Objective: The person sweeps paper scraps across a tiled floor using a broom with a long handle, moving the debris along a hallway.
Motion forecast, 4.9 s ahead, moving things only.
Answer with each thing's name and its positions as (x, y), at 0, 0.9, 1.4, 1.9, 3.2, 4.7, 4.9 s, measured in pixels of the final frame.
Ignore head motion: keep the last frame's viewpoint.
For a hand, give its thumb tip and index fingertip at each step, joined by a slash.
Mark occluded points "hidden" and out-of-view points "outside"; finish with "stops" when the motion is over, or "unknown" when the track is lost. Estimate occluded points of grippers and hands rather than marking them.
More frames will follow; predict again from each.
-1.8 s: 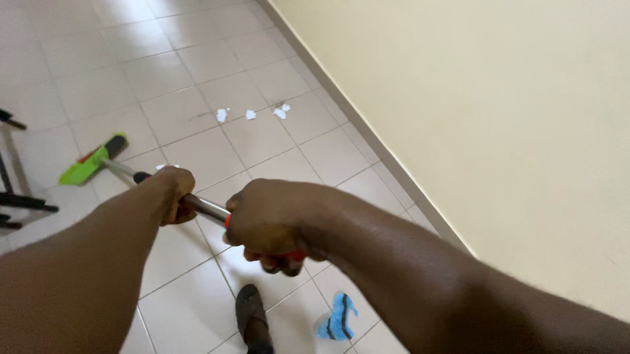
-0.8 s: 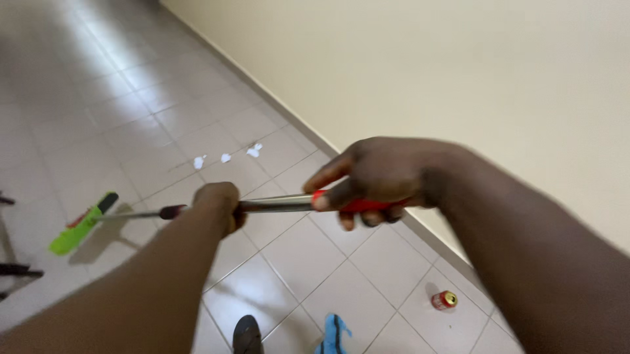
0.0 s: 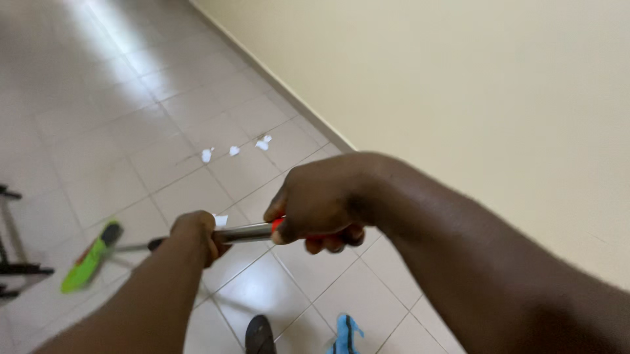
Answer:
green broom with long metal handle: (165, 243) (89, 291) (192, 293) (329, 264) (151, 163) (173, 137) (181, 136)
left hand: (216, 206)/(211, 214) (140, 257)/(136, 270) (239, 243)/(237, 255) (371, 214)/(368, 225) (190, 181)/(192, 188) (208, 162)/(213, 166) (217, 164)/(221, 169)
right hand: (274, 240)/(272, 227) (237, 273)/(237, 249) (363, 286)/(339, 252) outside/(594, 223) (207, 184)/(205, 193) (205, 163)/(209, 161) (220, 165)/(224, 166)

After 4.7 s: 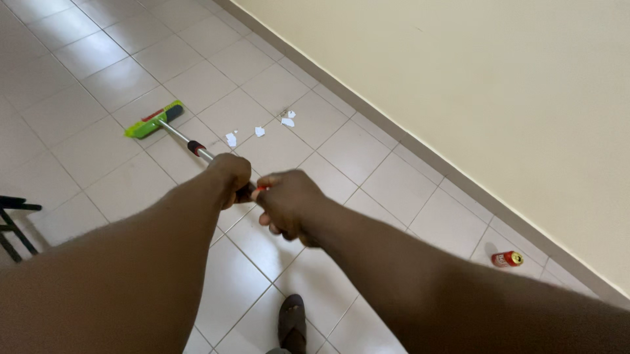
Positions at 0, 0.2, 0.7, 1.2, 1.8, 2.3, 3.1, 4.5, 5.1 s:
green broom with long metal handle: (206, 155) (214, 152) (273, 168) (460, 271) (253, 130) (202, 111) (259, 138) (233, 110) (359, 153)
white paper scrap: (231, 140) (231, 140) (231, 140) (335, 242) (257, 173) stops
small white paper scrap: (260, 131) (260, 131) (260, 131) (354, 218) (282, 155) stops
left hand: (246, 173)/(252, 177) (256, 174)/(261, 179) (305, 186)/(309, 196) (415, 228)/(421, 239) (286, 142)/(285, 154) (243, 132)/(244, 140) (287, 163)/(286, 173) (265, 130)/(264, 137) (411, 167)/(409, 180)
right hand: (256, 195)/(255, 185) (273, 194)/(274, 188) (338, 217)/(332, 209) outside (369, 188)/(368, 172) (256, 154)/(262, 147) (293, 197)/(298, 189) (302, 143)/(308, 142) outside/(622, 214)

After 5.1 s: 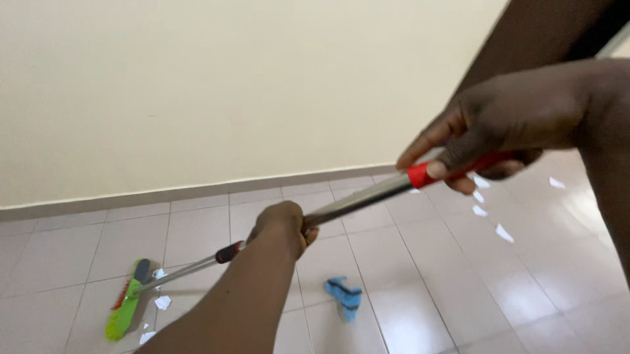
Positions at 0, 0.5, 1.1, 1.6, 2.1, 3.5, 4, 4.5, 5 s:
green broom with long metal handle: (243, 247) (150, 292) outside outside outside (32, 298) (55, 296) outside (1, 281)
left hand: (287, 215)/(294, 224) (197, 267)/(202, 275) (83, 310)/(80, 312) (92, 279)/(99, 283) (52, 299)/(62, 297) (119, 259)/(126, 268) (125, 260)/(135, 267) outside (73, 269)/(78, 278)
right hand: (431, 177)/(416, 169) (328, 301)/(292, 262) (53, 349)/(64, 353) (65, 344)/(98, 312) outside/(83, 323) (170, 241)/(182, 224) (209, 248)/(213, 230) (53, 315)/(60, 300) (100, 301)/(112, 286)

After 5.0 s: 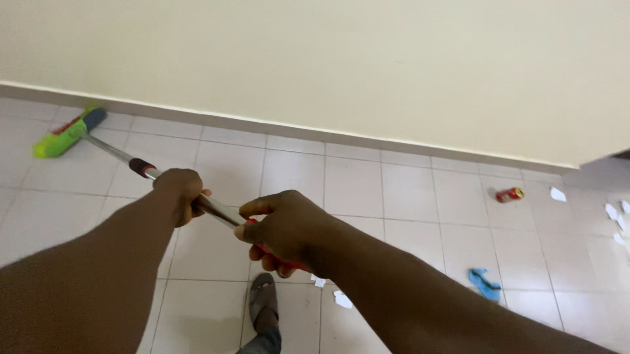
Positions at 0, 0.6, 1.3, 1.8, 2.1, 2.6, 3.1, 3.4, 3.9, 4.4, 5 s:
green broom with long metal handle: (153, 174) (251, 181) (178, 172) (190, 173) (245, 154) (207, 145) (216, 127) (231, 124) (240, 138) (223, 137) (210, 134)
left hand: (196, 178)/(197, 186) (292, 193)/(292, 202) (221, 172)/(223, 181) (239, 168)/(242, 177) (294, 148)/(297, 157) (246, 139)/(251, 152) (252, 139)/(254, 148) (255, 130)/(251, 139) (257, 146)/(256, 153) (238, 146)/(237, 151) (240, 175)/(234, 171)
right hand: (242, 231)/(245, 215) (331, 234)/(332, 222) (262, 218)/(263, 201) (275, 204)/(274, 194) (360, 172)/(364, 163) (311, 156)/(328, 170) (340, 176)/(328, 175) (346, 182)/(333, 166) (345, 194)/(349, 195) (321, 184)/(322, 190) (302, 184)/(283, 171)

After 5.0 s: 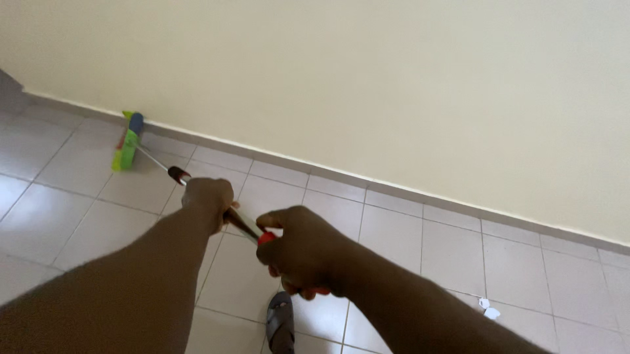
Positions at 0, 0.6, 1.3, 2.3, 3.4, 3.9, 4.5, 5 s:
green broom with long metal handle: (184, 180) (187, 178) (198, 187) (198, 200) (188, 205) (211, 184) (205, 183) (176, 174)
left hand: (222, 219)/(217, 213) (239, 196)/(238, 203) (261, 196)/(264, 208) (228, 205)/(222, 217) (234, 214)/(244, 218) (251, 201)/(258, 211) (246, 191)/(252, 201) (213, 183)/(218, 189)
right hand: (265, 258)/(253, 233) (244, 249)/(241, 230) (313, 250)/(318, 230) (285, 263)/(272, 255) (258, 253)/(252, 247) (273, 235)/(268, 233) (265, 215)/(257, 226) (239, 217)/(231, 218)

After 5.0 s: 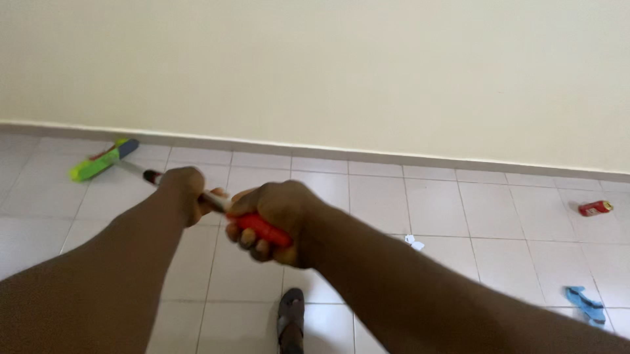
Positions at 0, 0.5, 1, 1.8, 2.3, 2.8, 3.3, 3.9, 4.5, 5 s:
green broom with long metal handle: (159, 180) (173, 189) (194, 193) (197, 205) (201, 203) (213, 185) (191, 188) (183, 183) (217, 188) (296, 204)
left hand: (199, 188)/(205, 193) (208, 190)/(212, 192) (228, 194)/(228, 200) (236, 196)/(238, 199) (236, 205)/(239, 212) (274, 198)/(270, 203) (262, 217)/(251, 211) (215, 184)/(220, 187) (251, 194)/(252, 200) (334, 226)/(327, 232)
right hand: (235, 209)/(227, 214) (251, 212)/(242, 215) (268, 217)/(261, 221) (293, 225)/(283, 228) (285, 236)/(272, 237) (296, 208)/(290, 210) (292, 212)/(293, 212) (262, 220)/(258, 205) (285, 229)/(283, 220) (371, 273)/(366, 258)

